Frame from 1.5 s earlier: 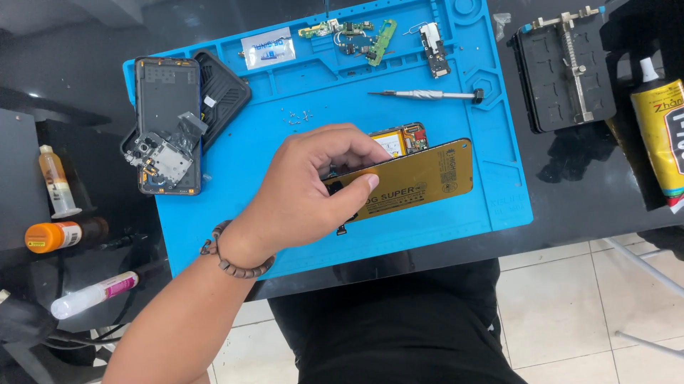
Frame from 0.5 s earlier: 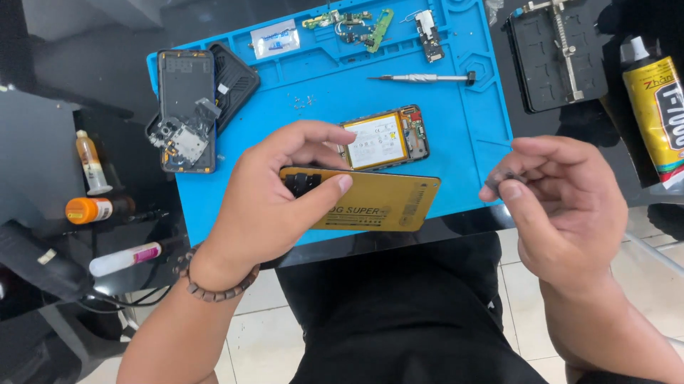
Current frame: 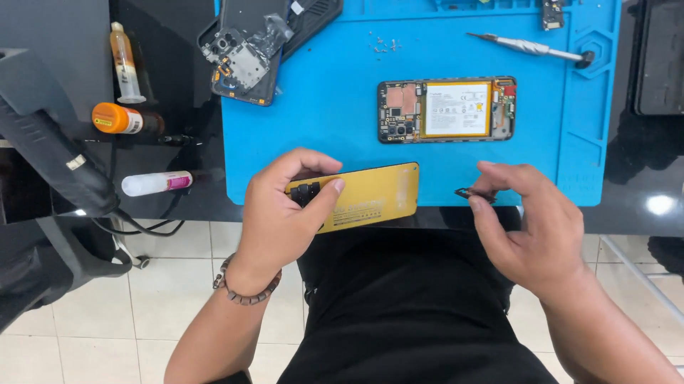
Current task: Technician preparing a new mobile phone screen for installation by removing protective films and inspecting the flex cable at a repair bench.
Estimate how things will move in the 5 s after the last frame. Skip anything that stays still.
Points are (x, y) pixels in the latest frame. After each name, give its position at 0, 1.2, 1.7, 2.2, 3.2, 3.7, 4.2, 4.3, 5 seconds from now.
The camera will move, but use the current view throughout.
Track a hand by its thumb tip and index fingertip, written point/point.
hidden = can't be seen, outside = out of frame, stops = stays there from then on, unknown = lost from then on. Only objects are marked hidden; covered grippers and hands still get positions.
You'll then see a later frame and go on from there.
gold-backed phone screen: (353, 197) (363, 199) (351, 180) (343, 181) stops
small dark blade: (473, 194) (398, 151) (397, 164) (386, 165) hidden hidden hidden hidden hidden
left hand: (336, 178)/(336, 171) (353, 197)/(336, 139) (360, 151)/(355, 129) (370, 154)/(361, 167) (408, 177)/(402, 169) (447, 165)/(444, 160) (380, 167)/(382, 158) (357, 168)/(359, 160) (277, 171)/(266, 155)
right hand: (480, 194)/(484, 168) (410, 152)/(409, 150) (401, 172)/(407, 147) (398, 185)/(406, 153) outside unknown

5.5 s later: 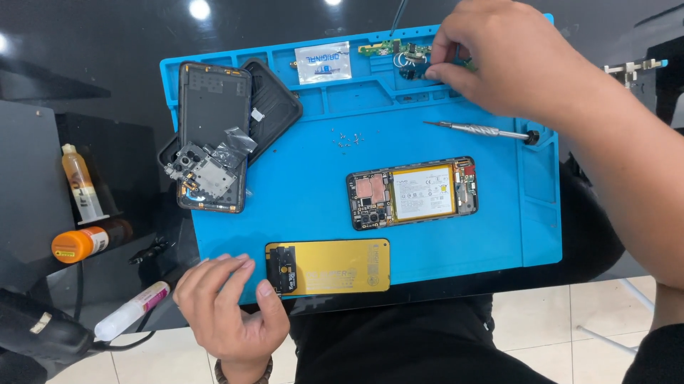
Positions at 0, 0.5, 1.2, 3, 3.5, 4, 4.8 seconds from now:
thin silver scalpel blade: hidden hidden hidden hidden (423, 217) (392, 245) (395, 270)
small dark circuit board: (421, 70) (446, 47) hidden hidden hidden hidden hidden
left hand: (262, 281)/(250, 264) (261, 279)/(252, 262) (262, 279)/(252, 263) (258, 281)/(256, 263) (329, 286)/(308, 249) (325, 288)/(305, 241) (327, 294)/(313, 249)
right hand: (434, 73)/(444, 61) (462, 50)/(474, 33) (436, 53)/(439, 44) unknown

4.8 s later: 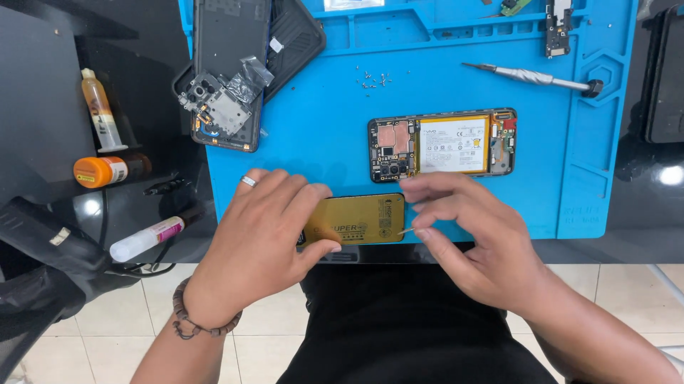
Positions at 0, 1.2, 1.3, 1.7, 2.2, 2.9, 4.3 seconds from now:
gold-backed phone screen: (347, 220) (321, 202) (319, 204) (326, 212) (328, 209) (325, 207) (315, 207)
thin silver scalpel blade: (410, 229) (392, 245) (402, 246) (399, 236) (397, 236) (391, 233) (380, 220)
left hand: (337, 249)/(326, 202) (344, 239)/(309, 191) (344, 234)/(305, 185) (357, 241)/(315, 199) (356, 236)/(325, 193) (354, 231)/(321, 187) (359, 223)/(322, 188)
right hand: (422, 228)/(417, 227) (405, 245)/(405, 238) (413, 240)/(412, 238) (408, 234)/(417, 236) (409, 241)/(408, 235) (404, 240)/(403, 230) (393, 236)/(387, 225)

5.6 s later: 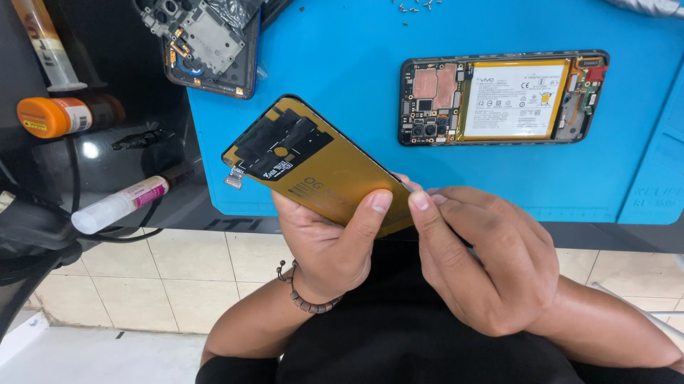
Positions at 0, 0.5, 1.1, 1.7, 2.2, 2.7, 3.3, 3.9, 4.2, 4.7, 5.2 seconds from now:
gold-backed phone screen: (321, 171) (325, 167) (333, 157) (337, 161) (339, 159) (340, 160) (342, 159) (347, 165) (360, 171) (374, 175) (378, 171)
thin silver scalpel blade: (409, 189) (411, 185) (416, 187) (422, 190) (423, 189) (426, 189) (428, 189) (449, 179) (461, 173) stops
left hand: (383, 198)/(326, 152) (383, 195)/(328, 153) (384, 189)/(327, 140) (388, 189)/(332, 142) (389, 190)/(332, 142) (389, 190)/(334, 141) (391, 190)/(334, 141) (393, 198)/(343, 143) (406, 209)/(359, 151) (421, 215)/(390, 162) (418, 213)/(380, 155)
right hand: (422, 205)/(420, 195) (423, 205)/(419, 193) (431, 206)/(428, 188) (437, 209)/(432, 188) (436, 208)/(436, 191) (437, 212)/(436, 192) (438, 212)/(438, 193) (464, 185)/(461, 187) (461, 214)/(459, 195) (447, 199)/(452, 203) (458, 197)/(460, 204)

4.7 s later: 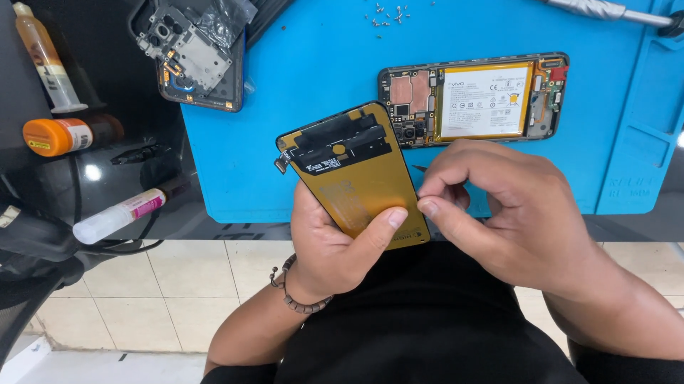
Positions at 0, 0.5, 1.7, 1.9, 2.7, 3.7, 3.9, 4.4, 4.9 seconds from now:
gold-backed phone screen: (354, 178) (359, 174) (345, 166) (341, 163) (340, 162) (338, 162) (336, 162) (332, 164) (342, 171)
thin silver scalpel blade: (422, 169) (422, 169) (436, 191) (437, 193) (424, 190) (419, 189) (418, 189) (484, 173) (432, 155)
left hand: (399, 213)/(368, 165) (398, 212)/(360, 159) (385, 205)/(341, 151) (386, 199)/(338, 150) (387, 197)/(341, 151) (385, 194)/(339, 151) (383, 193)/(337, 152) (378, 193)/(329, 148) (387, 207)/(338, 153)
right hand: (423, 197)/(429, 201) (433, 195)/(436, 201) (451, 198)/(466, 194) (448, 200)/(457, 188) (442, 199)/(441, 192) (435, 200)/(432, 192) (432, 205)/(431, 191) (496, 179)/(501, 179) (440, 206)/(441, 183)

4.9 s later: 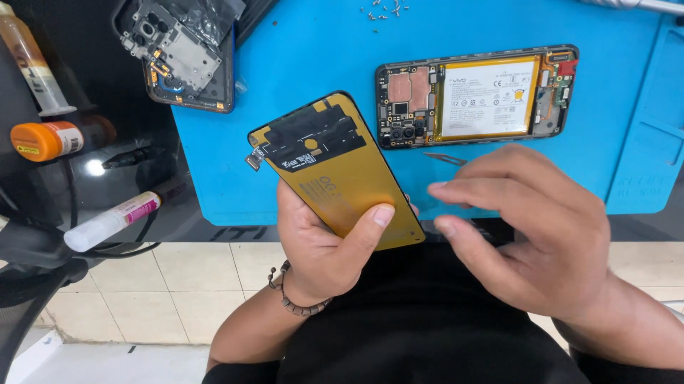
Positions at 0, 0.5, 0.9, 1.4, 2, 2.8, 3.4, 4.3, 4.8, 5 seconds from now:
gold-backed phone screen: (336, 174) (349, 181) (351, 178) (359, 177) (327, 193) (341, 171) (339, 172) (309, 183) (313, 222) (306, 260)
thin silver scalpel blade: (447, 159) (447, 159) (447, 159) (442, 158) (436, 163) (445, 172) (429, 184) (404, 205) (454, 185) (441, 186)
left hand: (383, 211)/(331, 155) (395, 218)/(356, 165) (394, 218)/(350, 154) (375, 213)/(340, 139) (304, 208)/(321, 153) (318, 174)/(326, 129) (307, 164)/(324, 135) (296, 196)/(285, 156) (269, 212)/(292, 208) (259, 242)/(283, 256)
right hand: (437, 210)/(438, 186) (422, 202)/(434, 212) (432, 193)/(440, 200) (448, 172)/(462, 162) (445, 170)/(466, 167) (456, 172)/(469, 177) (478, 183)/(481, 187) (428, 194)/(428, 193) (480, 179)/(480, 177) (465, 185)/(462, 184)

